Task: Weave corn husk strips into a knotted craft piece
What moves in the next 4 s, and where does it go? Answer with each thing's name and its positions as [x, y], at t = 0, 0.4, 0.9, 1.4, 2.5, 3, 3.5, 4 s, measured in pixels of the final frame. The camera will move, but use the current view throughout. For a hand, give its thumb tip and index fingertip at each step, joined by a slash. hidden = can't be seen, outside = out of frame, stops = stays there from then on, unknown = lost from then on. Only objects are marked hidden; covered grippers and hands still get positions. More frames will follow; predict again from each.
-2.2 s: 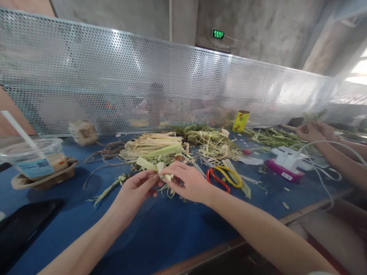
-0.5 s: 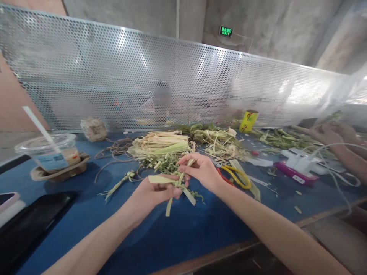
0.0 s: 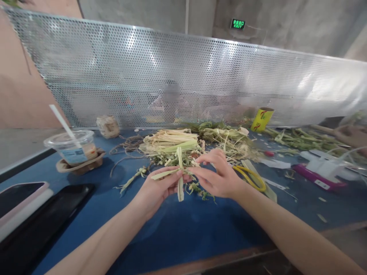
left hand: [184, 172]/[184, 170] [185, 173]/[185, 173] [184, 175]/[182, 170] [184, 177]/[184, 168] [184, 174]/[182, 169] [188, 180]/[187, 174] [188, 181]/[188, 181] [191, 183]/[190, 183]
right hand: [201, 172]/[192, 169] [188, 184]/[187, 189] [189, 174]/[186, 176] [187, 173]/[188, 169] [191, 173]/[189, 161] [189, 174]/[194, 176] [192, 173]/[194, 178] [188, 174]/[189, 168]

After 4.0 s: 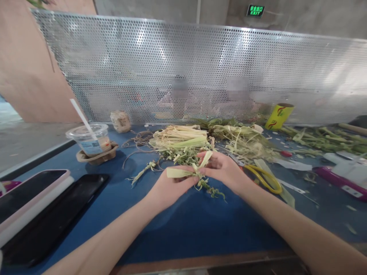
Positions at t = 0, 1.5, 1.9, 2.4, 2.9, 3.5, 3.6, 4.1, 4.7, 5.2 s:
knotted corn husk piece with loose strips: [196, 171] [198, 181] [200, 181] [198, 176] [197, 175] [199, 174] [198, 171] [199, 172] [202, 174] [202, 170]
left hand: [201, 179]/[200, 178] [208, 187]/[200, 202] [201, 182]/[204, 188] [199, 180]/[205, 171] [200, 184]/[207, 173] [202, 183]/[205, 170] [200, 180]/[204, 168] [196, 178]/[204, 169] [198, 177]/[205, 170] [195, 173]/[193, 143]
right hand: [198, 170]/[199, 164] [202, 179]/[193, 173] [211, 178]/[198, 180] [208, 175]/[202, 176] [209, 179]/[205, 182] [212, 184]/[207, 187] [210, 180]/[204, 183] [209, 177]/[206, 181] [209, 174]/[209, 165] [208, 171]/[209, 162]

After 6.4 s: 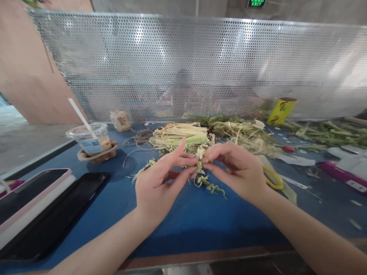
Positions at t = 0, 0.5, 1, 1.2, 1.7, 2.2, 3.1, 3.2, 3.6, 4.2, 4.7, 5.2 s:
knotted corn husk piece with loose strips: [200, 160] [202, 155] [192, 140] [184, 139] [194, 155] [198, 153] [200, 156] [201, 154] [200, 153] [191, 162] [193, 165] [197, 165]
left hand: [190, 172]/[188, 142] [194, 166]/[191, 137] [190, 151]/[177, 121] [180, 142]/[166, 119] [185, 153]/[176, 128] [183, 155]/[180, 130] [183, 160]/[186, 138] [182, 159]/[184, 136] [187, 164]/[192, 153] [188, 169]/[189, 156] [192, 156]/[193, 163] [195, 164]/[193, 168]
right hand: [210, 167]/[211, 164] [207, 159]/[213, 147] [196, 146]/[210, 143] [197, 145]/[208, 147] [185, 166]/[185, 150] [190, 160]/[190, 154] [192, 161]/[192, 153] [193, 158]/[195, 154] [193, 161]/[192, 155] [195, 158]/[187, 156] [196, 159]/[183, 151] [203, 148]/[192, 154]

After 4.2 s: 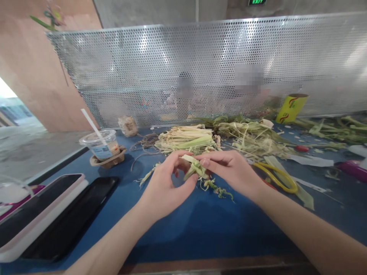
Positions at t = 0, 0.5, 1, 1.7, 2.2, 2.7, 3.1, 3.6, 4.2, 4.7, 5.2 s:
knotted corn husk piece with loose strips: [196, 166] [197, 169] [201, 169] [195, 163] [197, 166] [198, 169] [198, 168] [202, 174] [206, 173] [200, 165] [205, 160]
left hand: [193, 173]/[194, 159] [197, 160]/[198, 167] [199, 168]/[198, 172] [183, 153]/[186, 160] [196, 161]/[195, 164] [203, 169]/[202, 172] [204, 169]/[202, 175] [209, 176]/[203, 189] [205, 171]/[206, 185] [193, 165]/[188, 167] [190, 163]/[188, 171]
right hand: [200, 162]/[191, 160] [201, 162]/[187, 155] [207, 152]/[196, 157] [206, 167]/[216, 176] [200, 167]/[205, 170] [201, 164]/[199, 165] [203, 160]/[202, 163] [200, 167]/[196, 171] [207, 149]/[198, 157] [194, 172]/[193, 173] [202, 160]/[202, 162]

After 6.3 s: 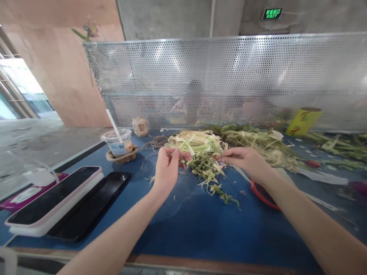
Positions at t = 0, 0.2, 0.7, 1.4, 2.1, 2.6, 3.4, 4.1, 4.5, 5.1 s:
small woven husk flower with stem: [218, 148] [220, 143] [220, 149] [230, 143] [234, 131] [237, 133] [236, 134] [246, 128] [250, 132] [247, 131]
right hand: [220, 160]/[218, 159] [219, 164]/[219, 162] [218, 165]/[215, 163] [221, 159]/[214, 156] [230, 149]/[226, 147] [231, 148]/[232, 147] [235, 144]/[239, 145] [240, 140]/[241, 142] [238, 142]/[239, 144] [239, 143]/[236, 140]

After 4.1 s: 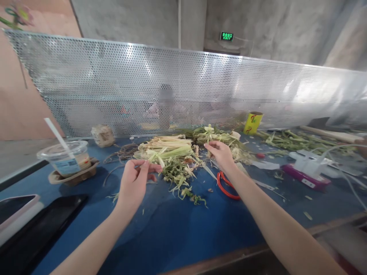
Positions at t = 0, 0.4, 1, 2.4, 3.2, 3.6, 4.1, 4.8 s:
small woven husk flower with stem: [209, 133] [212, 137] [210, 135] [217, 128] [218, 138] [219, 131] [215, 130] [215, 131]
right hand: [205, 144]/[207, 146] [203, 147]/[205, 147] [204, 147]/[202, 145] [208, 142]/[208, 144] [212, 141]/[215, 148] stops

